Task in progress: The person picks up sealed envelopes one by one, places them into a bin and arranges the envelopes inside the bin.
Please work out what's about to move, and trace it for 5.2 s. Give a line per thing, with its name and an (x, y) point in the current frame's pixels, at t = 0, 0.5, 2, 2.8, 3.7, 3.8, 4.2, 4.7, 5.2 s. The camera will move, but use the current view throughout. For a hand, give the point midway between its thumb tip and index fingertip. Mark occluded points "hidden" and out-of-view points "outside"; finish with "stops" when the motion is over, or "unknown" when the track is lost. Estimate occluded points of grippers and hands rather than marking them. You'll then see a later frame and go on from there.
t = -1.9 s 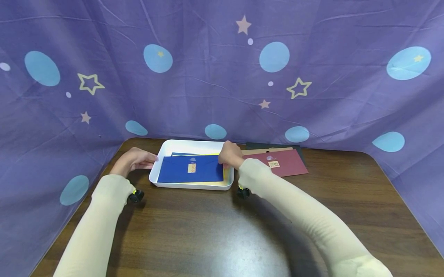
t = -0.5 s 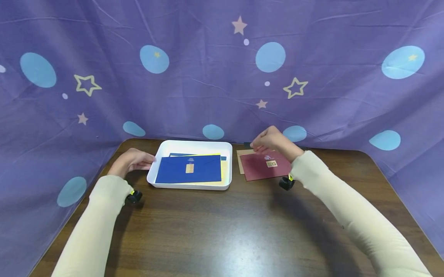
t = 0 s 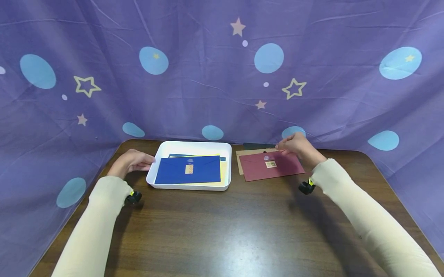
right hand: (272, 147) (285, 151) (286, 160) (290, 160) (296, 161) stops

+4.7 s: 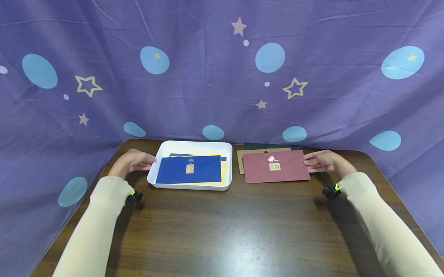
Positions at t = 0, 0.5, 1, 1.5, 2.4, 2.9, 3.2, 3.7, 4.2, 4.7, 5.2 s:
maroon envelope: (275, 166) (276, 165) (275, 158) (267, 150) (241, 151) (232, 155) (231, 158) (224, 160) (216, 161) (209, 160) (202, 160)
right hand: (297, 161) (299, 159) (300, 153) (293, 147) (267, 144) (258, 147) (254, 148) (247, 150) (239, 151) (231, 152) (225, 153)

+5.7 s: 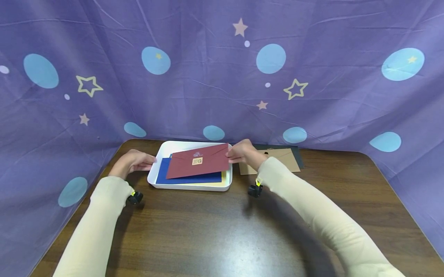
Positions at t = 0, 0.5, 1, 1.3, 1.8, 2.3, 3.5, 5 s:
maroon envelope: (198, 161) (195, 162) (192, 163) (190, 166) stops
right hand: (221, 155) (217, 155) (216, 156) (215, 159) (215, 162) (216, 162) (215, 159) (282, 149)

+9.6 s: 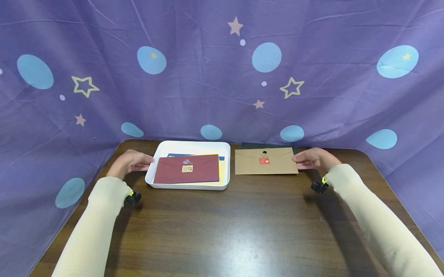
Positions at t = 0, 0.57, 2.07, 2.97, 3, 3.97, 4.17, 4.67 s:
tan envelope with red sticker: (266, 161) (266, 161) (269, 152) (256, 150) (255, 150) (245, 159) (243, 159) (239, 159)
right hand: (288, 159) (290, 161) (294, 156) (282, 153) (282, 153) (272, 154) (269, 155) (264, 154)

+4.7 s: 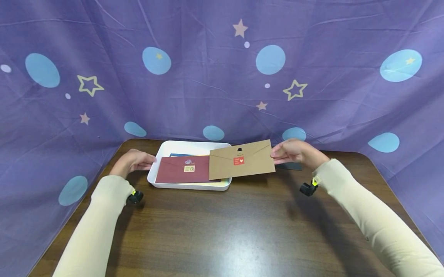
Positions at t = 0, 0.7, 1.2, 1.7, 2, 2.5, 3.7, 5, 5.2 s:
tan envelope with red sticker: (241, 160) (232, 157) (224, 157) (221, 156) (218, 156) (211, 156) (199, 157) (193, 161) (193, 161)
right hand: (266, 155) (256, 152) (248, 150) (243, 150) (240, 151) (233, 151) (222, 153) (217, 157) (217, 157)

